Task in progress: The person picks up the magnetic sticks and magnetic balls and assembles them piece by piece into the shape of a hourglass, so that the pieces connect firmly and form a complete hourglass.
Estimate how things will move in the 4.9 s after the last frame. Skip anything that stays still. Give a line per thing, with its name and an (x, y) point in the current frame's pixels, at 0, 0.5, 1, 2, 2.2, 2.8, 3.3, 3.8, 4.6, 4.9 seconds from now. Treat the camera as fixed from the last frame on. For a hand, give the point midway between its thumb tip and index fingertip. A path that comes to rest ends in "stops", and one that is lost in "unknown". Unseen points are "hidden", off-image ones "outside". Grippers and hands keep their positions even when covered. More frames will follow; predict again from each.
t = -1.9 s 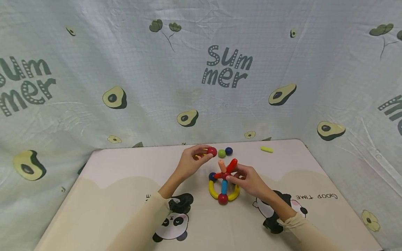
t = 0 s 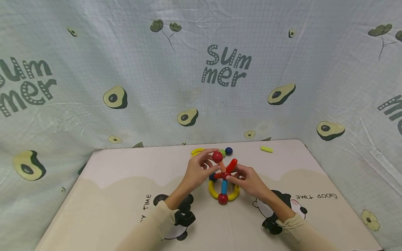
dark blue magnetic ball: (229, 151) (229, 151) (229, 151) (229, 151) (228, 151) (228, 151) (234, 151) (240, 147) (238, 153) (237, 156)
left hand: (217, 159) (220, 168) (222, 168) (224, 171) stops
right hand: (224, 174) (224, 174) (236, 165) (228, 151) (227, 151) (227, 151) (230, 152) (237, 147) (236, 155) (235, 157)

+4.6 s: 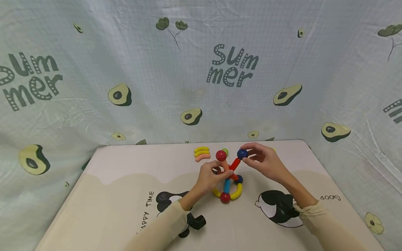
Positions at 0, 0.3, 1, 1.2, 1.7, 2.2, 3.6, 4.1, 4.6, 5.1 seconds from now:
left hand: (227, 171) (227, 171) (227, 172) (227, 171) (225, 168) (222, 168) (206, 162) (202, 157) (203, 158) (204, 160)
right hand: (240, 155) (238, 157) (234, 159) (234, 159) (234, 161) (231, 167) (225, 172) stops

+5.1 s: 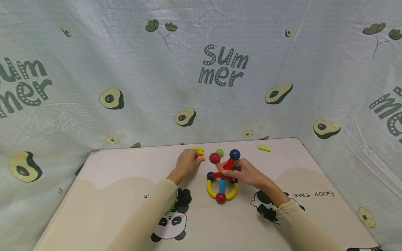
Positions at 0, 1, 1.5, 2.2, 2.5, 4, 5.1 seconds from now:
red magnetic ball: (215, 158) (215, 158) (215, 158) (214, 159) (212, 161) (214, 169) (213, 172)
dark blue magnetic ball: (235, 155) (235, 155) (235, 155) (235, 155) (234, 153) (223, 149) (219, 150)
curved pink magnetic stick: (200, 158) (212, 145) (213, 146) (213, 146) (215, 149) (213, 156) (210, 157)
left hand: (199, 160) (210, 143) (212, 144) (212, 146) (212, 149) (210, 155) (206, 157)
right hand: (219, 170) (219, 170) (220, 169) (221, 168) (221, 167) (225, 166) (260, 145)

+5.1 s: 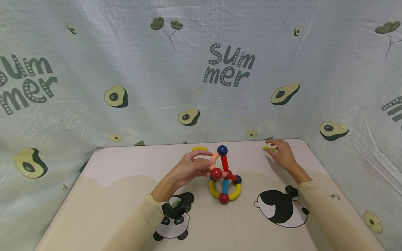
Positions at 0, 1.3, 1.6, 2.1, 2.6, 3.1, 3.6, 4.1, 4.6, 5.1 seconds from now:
short lime green magnetic stick: (268, 149) (265, 149) (262, 149) (253, 152) (243, 159) (233, 166) (232, 166) stops
right hand: (264, 146) (263, 150) (260, 150) (250, 151) (242, 158) (233, 166) stops

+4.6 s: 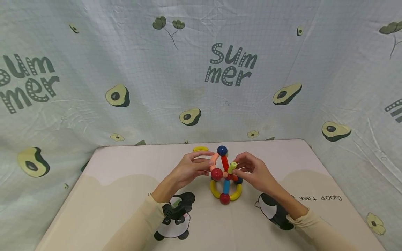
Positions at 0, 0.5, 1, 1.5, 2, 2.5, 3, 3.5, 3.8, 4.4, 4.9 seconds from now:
lime green magnetic ball: hidden hidden (226, 153) (226, 153) (226, 153) (226, 152) (228, 152) (234, 153) (236, 153) (242, 154) (240, 157)
right hand: (231, 167) (232, 167) (233, 157) (226, 149) (223, 151) (222, 153) (225, 152) (231, 154) (234, 154) (241, 155) (239, 159)

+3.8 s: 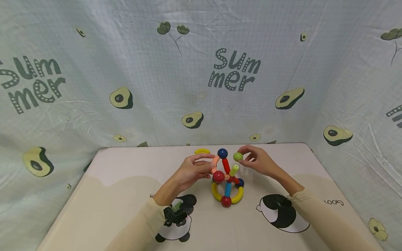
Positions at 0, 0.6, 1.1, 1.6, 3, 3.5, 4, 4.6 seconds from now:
lime green magnetic ball: (238, 157) (244, 158) (241, 162) (239, 164) (233, 163) (233, 163) (233, 163) (230, 162)
right hand: (236, 158) (242, 159) (241, 163) (238, 165) (232, 164) (234, 164) (229, 176) (224, 178)

